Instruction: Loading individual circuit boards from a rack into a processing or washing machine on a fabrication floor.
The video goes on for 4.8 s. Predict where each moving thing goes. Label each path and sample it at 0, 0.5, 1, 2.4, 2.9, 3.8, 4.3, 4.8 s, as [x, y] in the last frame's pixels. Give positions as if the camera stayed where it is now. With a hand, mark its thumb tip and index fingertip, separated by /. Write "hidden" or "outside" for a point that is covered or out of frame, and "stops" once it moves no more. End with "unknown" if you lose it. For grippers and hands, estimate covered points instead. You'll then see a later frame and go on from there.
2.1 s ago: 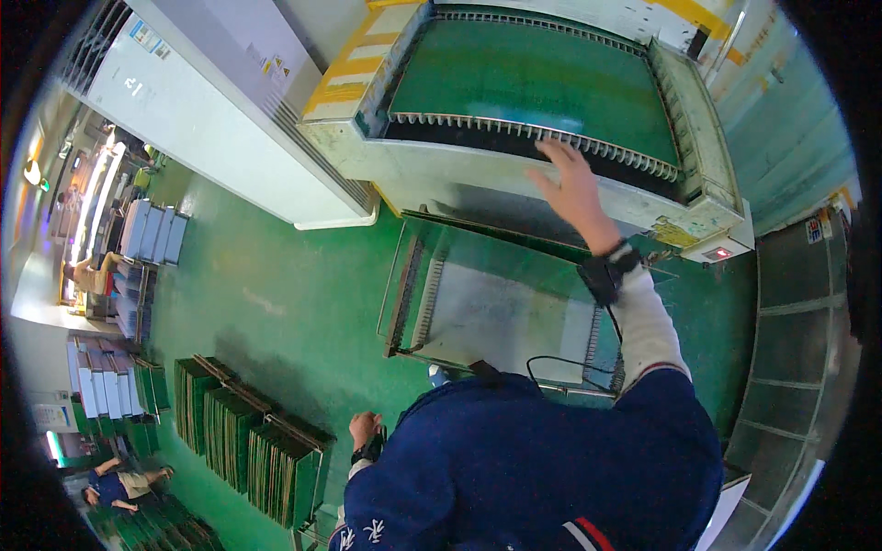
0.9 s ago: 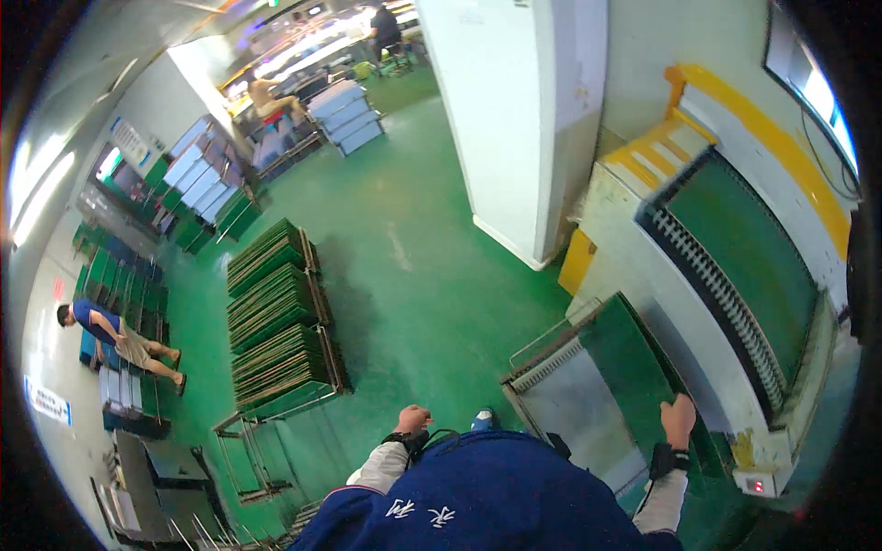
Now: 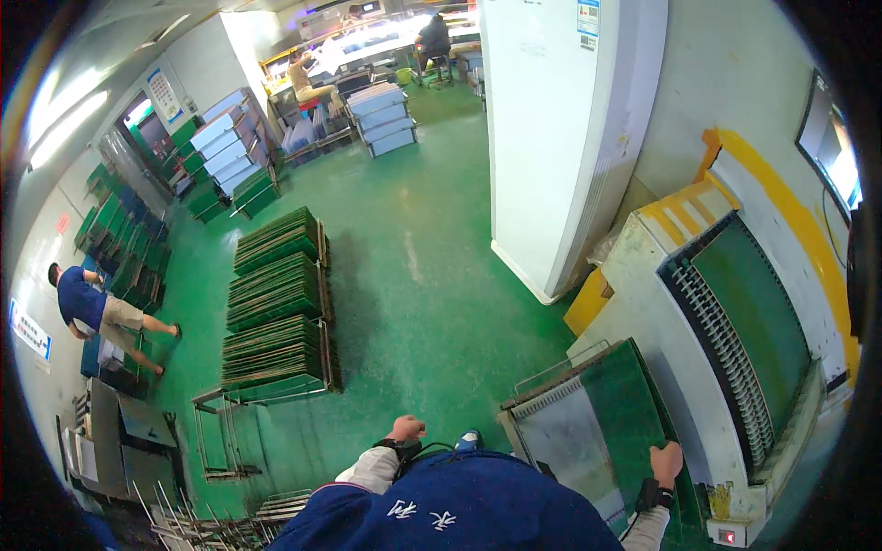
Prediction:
green circuit board: [634, 420] [633, 421] [634, 422] [633, 422] [630, 421] [657, 435] [715, 387] [734, 368]
left hand: [422, 427]/[419, 426] [422, 428]/[420, 429] [424, 428]/[421, 429] [425, 431]/[423, 431] [424, 432]/[421, 432] [435, 422]/[433, 421] [433, 425]/[432, 422] [439, 419]/[437, 416]
right hand: [654, 451]/[668, 448] [652, 451]/[666, 448] [652, 452]/[667, 446] [652, 453]/[665, 447] [647, 451]/[660, 449] [677, 460]/[688, 458] [739, 467]/[744, 459] [729, 464]/[739, 449]

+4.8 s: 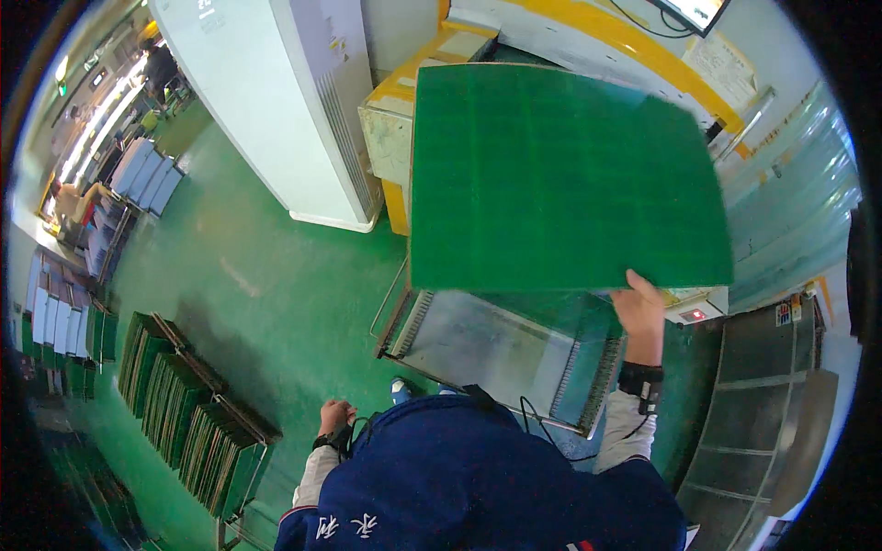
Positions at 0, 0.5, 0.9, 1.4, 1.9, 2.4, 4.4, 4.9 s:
green circuit board: [565, 179] [552, 169] [563, 171] [565, 167] [569, 161] [564, 159] [557, 134] [557, 134]
green circuit board: [544, 309] [544, 309] [544, 309] [544, 309] [544, 309] [544, 309] [544, 309] [485, 286]
left hand: [347, 403]/[344, 402] [342, 414]/[341, 414] [348, 419]/[340, 419] [344, 419]/[339, 421] [349, 420]/[343, 421] [343, 417]/[340, 418] [346, 409]/[343, 413] [349, 410]/[348, 416]
right hand: [634, 271]/[634, 250] [584, 240]/[582, 239] [577, 234]/[574, 237] [573, 227]/[567, 231] [575, 221]/[569, 226] [573, 214]/[566, 219] [543, 319]/[554, 287] [541, 300]/[546, 286]

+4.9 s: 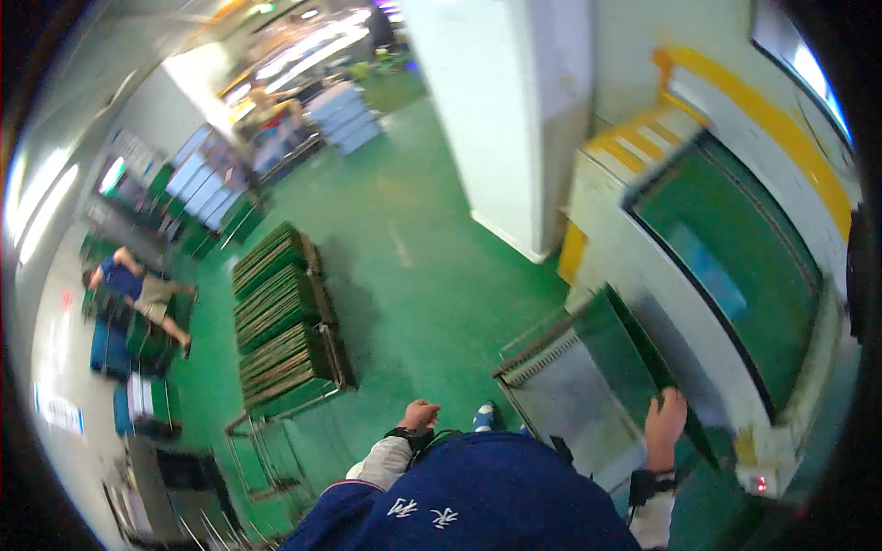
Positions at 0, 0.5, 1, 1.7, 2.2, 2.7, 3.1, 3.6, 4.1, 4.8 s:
left hand: [439, 405]/[434, 408] [443, 419]/[440, 424] [446, 408]/[444, 413] [395, 369]/[401, 376] [304, 322]/[331, 307] [223, 370]/[266, 289] [228, 401]/[248, 296] [226, 399]/[252, 292] [219, 391]/[249, 291] [256, 372]/[243, 288]
right hand: [655, 402]/[666, 392] [664, 394]/[672, 386] [661, 394]/[671, 387] [666, 390]/[680, 383] [668, 388]/[684, 380] [676, 380]/[693, 371] [675, 381]/[691, 372] [677, 380]/[691, 373] [671, 379]/[691, 367] [679, 376]/[695, 369]

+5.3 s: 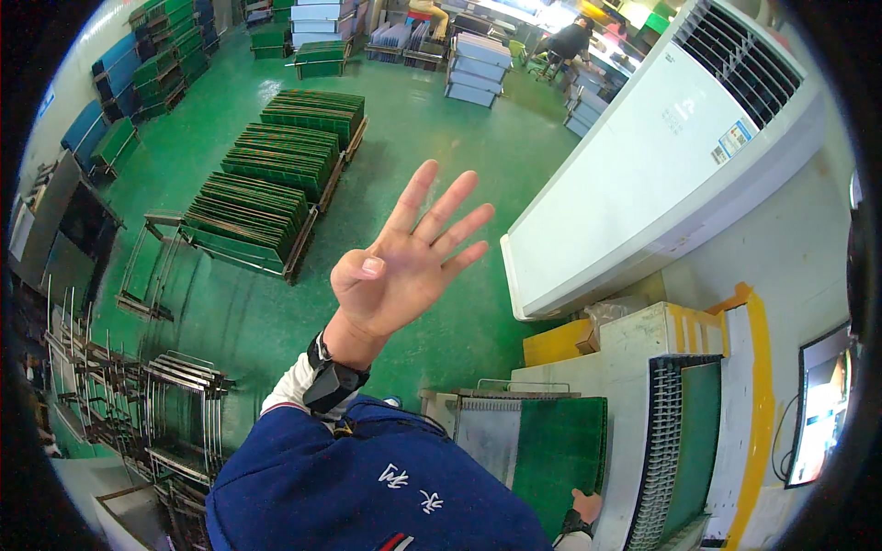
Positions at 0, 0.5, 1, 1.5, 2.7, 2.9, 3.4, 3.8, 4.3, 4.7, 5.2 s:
green circuit board: [561, 461] [562, 462] [563, 461] [561, 459] [567, 462] [567, 464] [580, 471] [649, 497] [698, 486] [691, 487] [687, 480]
left hand: [386, 271]/[436, 162] [378, 260]/[426, 157] [377, 259]/[421, 166] [395, 259]/[394, 256] [433, 271]/[418, 266] [447, 274]/[427, 275] [476, 288]/[460, 310] [518, 310]/[522, 226] [525, 289]/[499, 300] [526, 301]/[513, 289] [509, 264]/[493, 298]
right hand: [575, 493]/[586, 496] [577, 494]/[587, 498] [576, 494]/[590, 498] [574, 493]/[589, 496] [574, 495]/[590, 497] [575, 495]/[591, 498] [567, 498]/[572, 503] [617, 524]/[625, 525] outside/[650, 548] [624, 522]/[622, 521] [629, 505]/[625, 503]

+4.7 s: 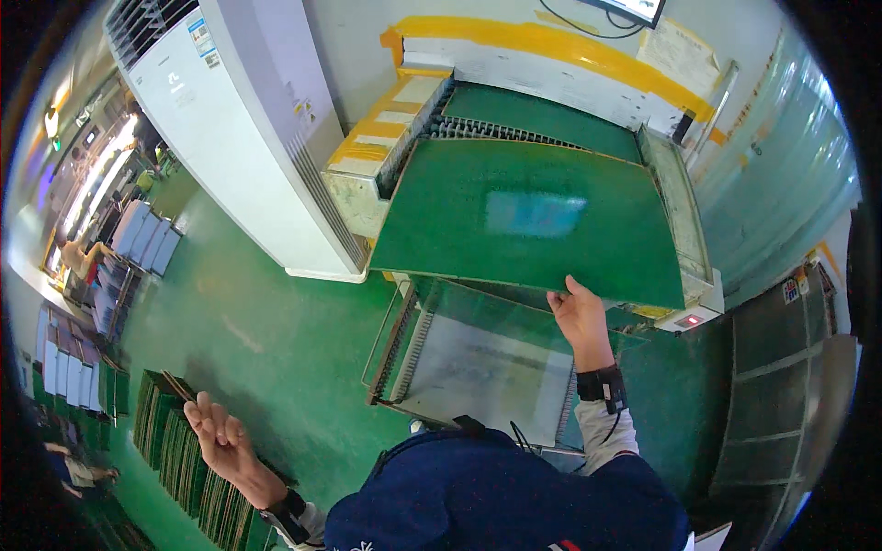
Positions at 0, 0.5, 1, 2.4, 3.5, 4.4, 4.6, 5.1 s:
green circuit board: [531, 214] [539, 198] [559, 188] [569, 182] [567, 149] stops
left hand: [207, 418]/[200, 424] [188, 415]/[210, 435] [211, 418]/[212, 434] [362, 468]/[361, 469] [377, 504]/[377, 502] [383, 460]/[374, 470] [391, 454]/[378, 464] [404, 443]/[390, 447]
right hand: [572, 279]/[570, 280] [558, 258]/[555, 261] [547, 250]/[540, 255] [548, 242]/[534, 252] [539, 309]/[547, 304] [535, 325]/[542, 320] [538, 323]/[545, 318] [541, 307]/[547, 298]

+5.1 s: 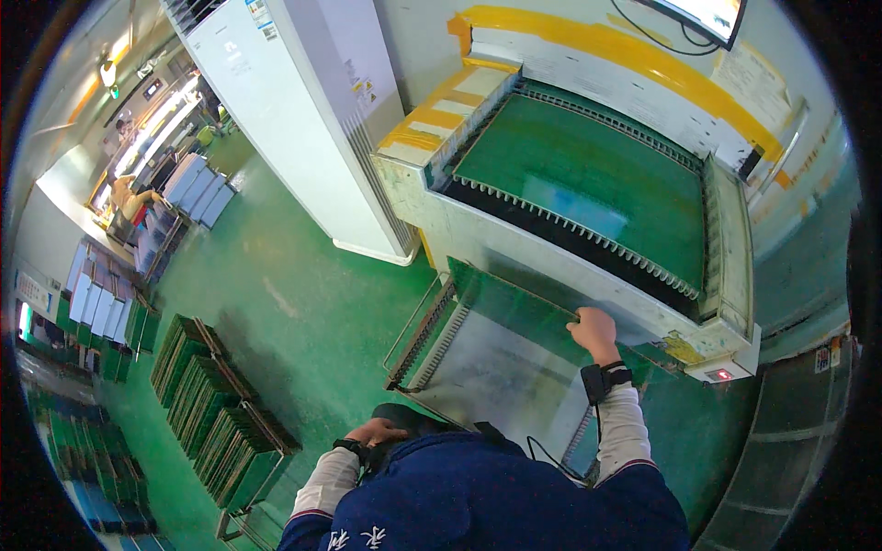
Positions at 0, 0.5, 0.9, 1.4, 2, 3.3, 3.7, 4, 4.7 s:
left hand: [407, 435]/[393, 436] [388, 425]/[384, 431] stops
right hand: [572, 327]/[580, 319] [568, 328]/[576, 321] [569, 331]/[578, 322] [569, 329]/[576, 322] [568, 329]/[577, 321] [568, 329]/[576, 320] [568, 328]/[576, 320] [568, 328]/[577, 320] [563, 342]/[572, 341]

